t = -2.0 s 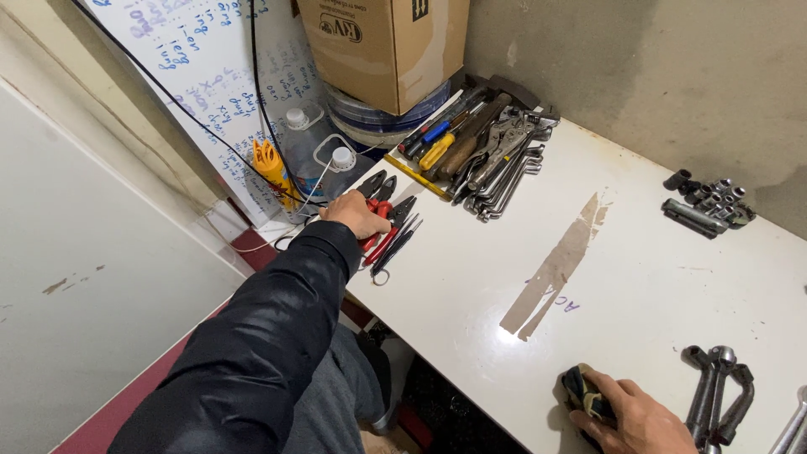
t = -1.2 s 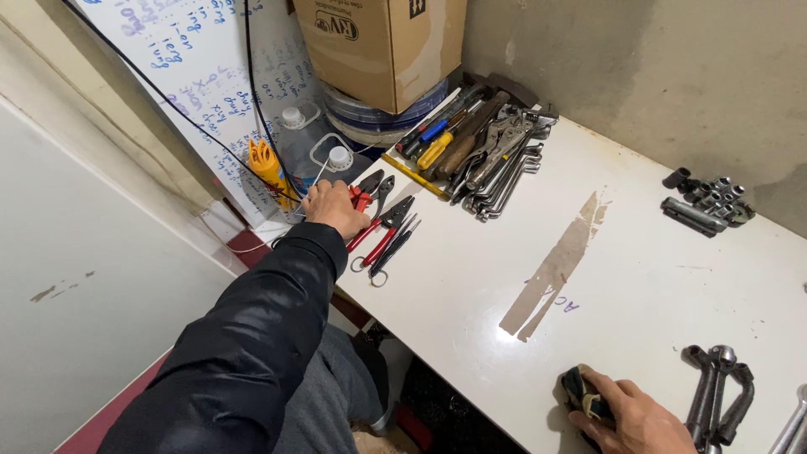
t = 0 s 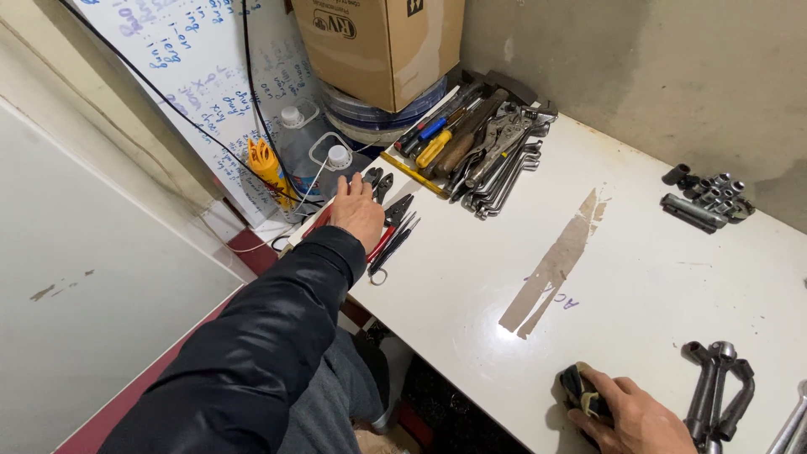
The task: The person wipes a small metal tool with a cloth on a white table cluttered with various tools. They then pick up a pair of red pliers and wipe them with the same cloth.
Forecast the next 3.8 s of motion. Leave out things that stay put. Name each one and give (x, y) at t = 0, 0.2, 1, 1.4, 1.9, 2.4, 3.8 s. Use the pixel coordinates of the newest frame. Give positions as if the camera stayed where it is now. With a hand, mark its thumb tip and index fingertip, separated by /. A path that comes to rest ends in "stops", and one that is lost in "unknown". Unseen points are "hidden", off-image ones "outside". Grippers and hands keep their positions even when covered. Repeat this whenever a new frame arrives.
red-handled wire stripper: (388, 221) (388, 221) (383, 217) (384, 220) (384, 220) (384, 220) (373, 211)
black tweezers: (393, 246) (393, 246) (393, 246) (393, 246) (393, 246) (393, 246) (405, 229)
steel ring-handled forceps: (385, 252) (385, 252) (385, 252) (385, 252) (385, 252) (385, 252) (390, 230)
left hand: (371, 223)/(370, 215) (374, 222)/(370, 213) (372, 205)/(360, 214) (371, 221)/(359, 216) (369, 203)/(352, 202) (368, 212)/(346, 197) (361, 204)/(348, 197)
right hand: (573, 414)/(583, 367) (574, 413)/(583, 367) (572, 416)/(579, 368) (571, 415)/(579, 368) (572, 428)/(565, 358) (375, 282)/(376, 257) (360, 250)/(356, 251)

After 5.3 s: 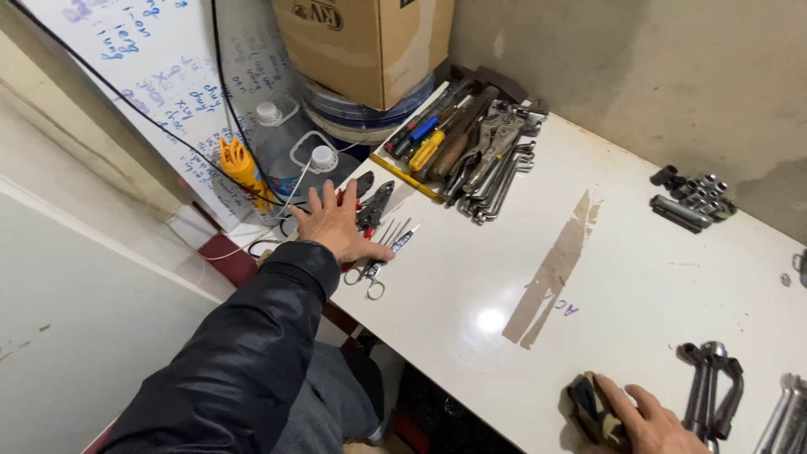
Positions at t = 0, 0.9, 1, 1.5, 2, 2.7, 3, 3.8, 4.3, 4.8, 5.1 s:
black tweezers: (397, 246) (397, 243) (396, 241) (387, 236) (385, 235) (389, 242) (390, 246) (381, 232) (375, 231) (377, 231) (381, 227)
left hand: (392, 256)/(351, 181) (381, 247)/(364, 254) (381, 248)/(365, 249) (383, 254)/(361, 249) (377, 251)/(365, 249) (364, 243)/(364, 242) (381, 234)/(375, 241) (374, 241)/(367, 242) (366, 248)/(353, 226) (356, 239)/(360, 230) (384, 267)/(361, 258)

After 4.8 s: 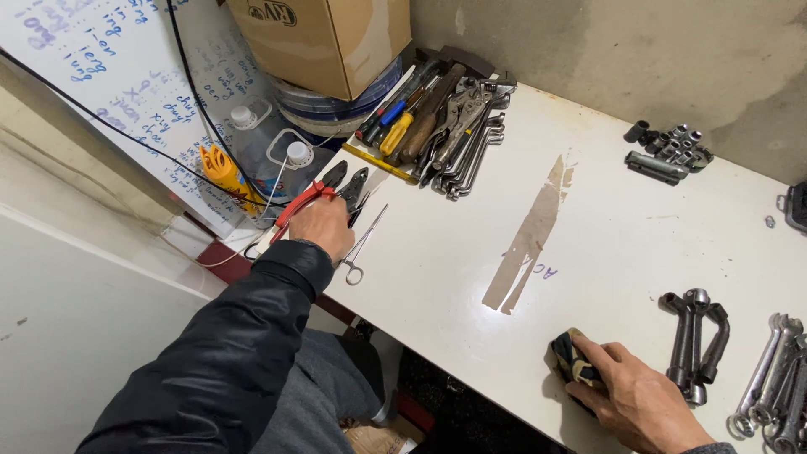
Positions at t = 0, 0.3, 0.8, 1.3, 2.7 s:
left hand: (333, 226)/(338, 218) (363, 250)/(342, 244) (351, 243)/(343, 241) (340, 237)/(341, 236) (352, 234)/(341, 222)
right hand: (572, 390)/(572, 334) (571, 389)/(572, 333) (570, 388)/(572, 333) (572, 390)/(572, 333) (580, 380)/(586, 323)

